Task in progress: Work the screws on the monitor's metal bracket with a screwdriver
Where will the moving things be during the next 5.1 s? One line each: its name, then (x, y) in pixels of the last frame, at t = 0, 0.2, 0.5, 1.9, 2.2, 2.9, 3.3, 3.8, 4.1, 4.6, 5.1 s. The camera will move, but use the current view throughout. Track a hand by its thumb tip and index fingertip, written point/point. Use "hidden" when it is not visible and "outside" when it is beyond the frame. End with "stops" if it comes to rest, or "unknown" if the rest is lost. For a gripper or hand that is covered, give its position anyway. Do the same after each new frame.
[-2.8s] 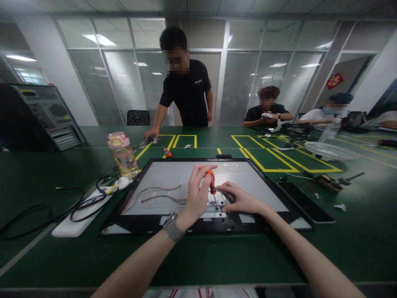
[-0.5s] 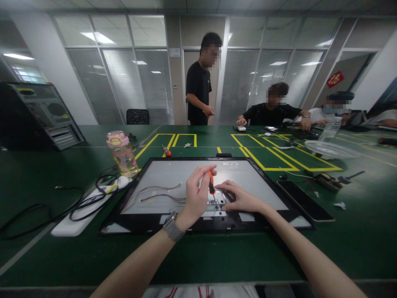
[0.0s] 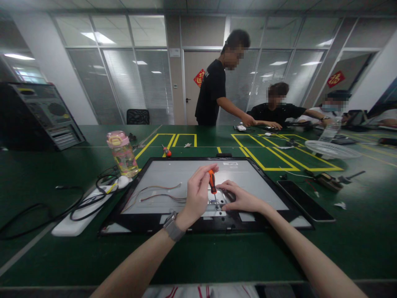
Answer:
left hand: (198, 179)/(207, 172) (205, 180)/(208, 177) (196, 179)/(207, 173) (198, 178)/(207, 172) (197, 177)/(205, 171) (205, 180)/(206, 175) (201, 179)/(206, 173) (206, 182)/(206, 171) (203, 180)/(210, 174) (195, 176)/(205, 171) (200, 179)/(207, 175)

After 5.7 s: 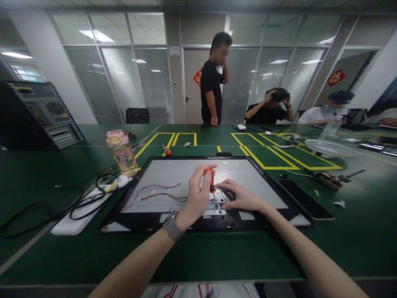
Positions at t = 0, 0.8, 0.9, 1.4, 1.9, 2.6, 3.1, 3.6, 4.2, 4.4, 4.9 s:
left hand: (199, 178)/(207, 173) (206, 181)/(209, 178) (199, 179)/(209, 175) (199, 178)/(207, 174) (204, 181)/(206, 177) (206, 181)/(208, 177) (198, 177)/(208, 173) (202, 178)/(208, 175) (199, 176)/(206, 171) (203, 179)/(208, 174) (203, 179)/(208, 173)

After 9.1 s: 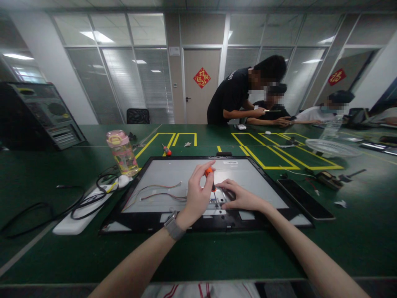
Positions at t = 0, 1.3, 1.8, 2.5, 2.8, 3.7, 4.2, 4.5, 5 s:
orange and black screwdriver: (212, 184) (211, 184) (212, 181) (185, 179) (186, 180) (172, 171) stops
left hand: (201, 179)/(205, 168) (196, 176)/(202, 166) (201, 177)/(203, 162) (175, 175)/(167, 167) (177, 177)/(170, 169) (156, 167)/(146, 161) (153, 165)/(143, 161) stops
right hand: (213, 215)/(204, 192) (213, 215)/(204, 193) (213, 215)/(204, 193) (213, 215)/(204, 193) (213, 215)/(204, 192) (200, 206)/(195, 205) (186, 212)/(184, 214) (191, 202)/(190, 202) (190, 211)/(182, 213)

